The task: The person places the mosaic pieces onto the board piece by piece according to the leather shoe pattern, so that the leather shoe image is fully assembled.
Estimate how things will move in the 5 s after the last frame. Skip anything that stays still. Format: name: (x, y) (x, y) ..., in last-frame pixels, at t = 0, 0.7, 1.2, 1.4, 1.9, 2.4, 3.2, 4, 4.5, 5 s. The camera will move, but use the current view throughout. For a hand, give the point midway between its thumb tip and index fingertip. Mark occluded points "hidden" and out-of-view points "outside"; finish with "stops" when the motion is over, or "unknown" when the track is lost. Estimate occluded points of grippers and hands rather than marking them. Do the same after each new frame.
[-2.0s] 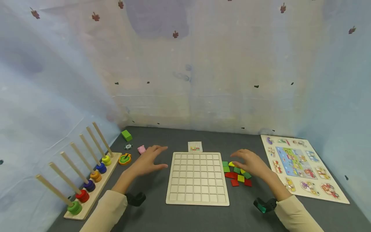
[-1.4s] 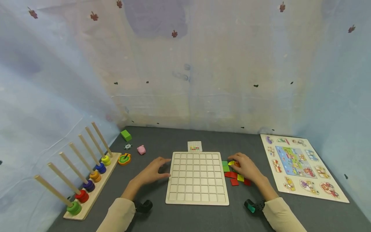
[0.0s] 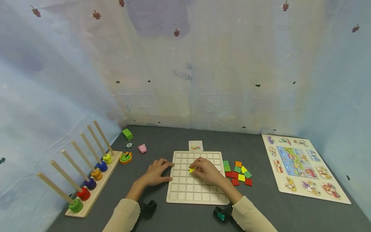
yellow square mosaic tile: (192, 170) (182, 173) stops
yellow square mosaic tile: (243, 169) (243, 169) (243, 169) (243, 169) (244, 169) (244, 169) (242, 163) (200, 168) (196, 171) (196, 173)
right hand: (189, 171) (181, 176) (182, 175) (192, 168) (223, 163) (236, 168) (235, 167) (195, 170) (191, 172) (193, 175)

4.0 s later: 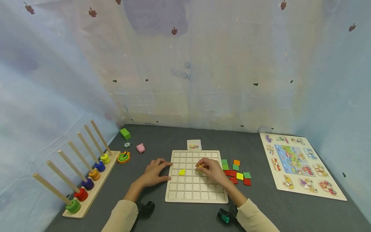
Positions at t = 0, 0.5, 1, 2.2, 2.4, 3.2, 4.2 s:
orange square mosaic tile: (237, 162) (237, 162) (237, 162) (237, 162) (237, 162) (237, 162) (188, 178)
right hand: (194, 169) (190, 171) (191, 174) (230, 169) (232, 171) (234, 162) (186, 181)

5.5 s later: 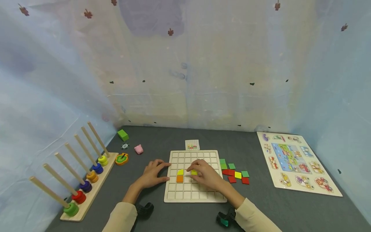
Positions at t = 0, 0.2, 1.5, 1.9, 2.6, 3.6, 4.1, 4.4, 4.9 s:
yellow square mosaic tile: (238, 175) (238, 175) (238, 174) (229, 168) (197, 177) (186, 179) stops
right hand: (187, 175) (195, 171) (234, 175) (225, 170) (193, 178) (185, 182) (192, 176) (206, 170) (230, 168)

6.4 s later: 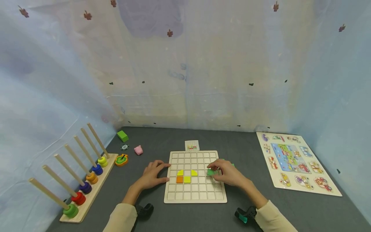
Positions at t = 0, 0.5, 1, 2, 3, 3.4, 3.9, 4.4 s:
green square mosaic tile: (211, 173) (184, 184) (180, 188) stops
green square mosaic tile: (232, 166) (232, 166) (232, 166) (232, 166) (232, 166) (231, 166) (226, 163) (200, 174)
right hand: (208, 173) (181, 185) (179, 192) (188, 175) (229, 164) (230, 165) (224, 164) (199, 175)

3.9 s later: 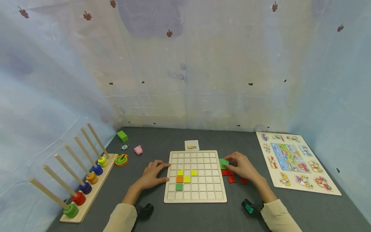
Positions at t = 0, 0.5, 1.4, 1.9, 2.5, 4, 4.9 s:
green square mosaic tile: (225, 162) (200, 173) (186, 186) (186, 186) (187, 186) hidden (235, 163)
red square mosaic tile: (230, 173) (230, 173) (230, 173) (230, 173) (230, 173) (229, 172) (212, 171)
right hand: (223, 164) (199, 175) (185, 191) (185, 191) (185, 187) (228, 170) (210, 172)

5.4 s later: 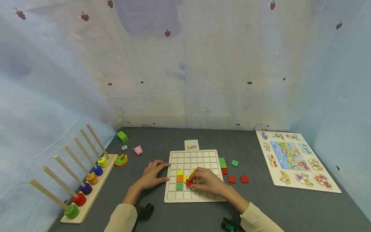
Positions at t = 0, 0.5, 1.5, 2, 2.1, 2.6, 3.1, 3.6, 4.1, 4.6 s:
red square mosaic tile: (232, 179) (232, 179) (232, 179) (232, 179) (231, 178) (227, 176) (203, 183) (195, 186) stops
right hand: (188, 185) (186, 190) (216, 172) (225, 178) (226, 179) (222, 178) (199, 185) (192, 190) (192, 189) (207, 172)

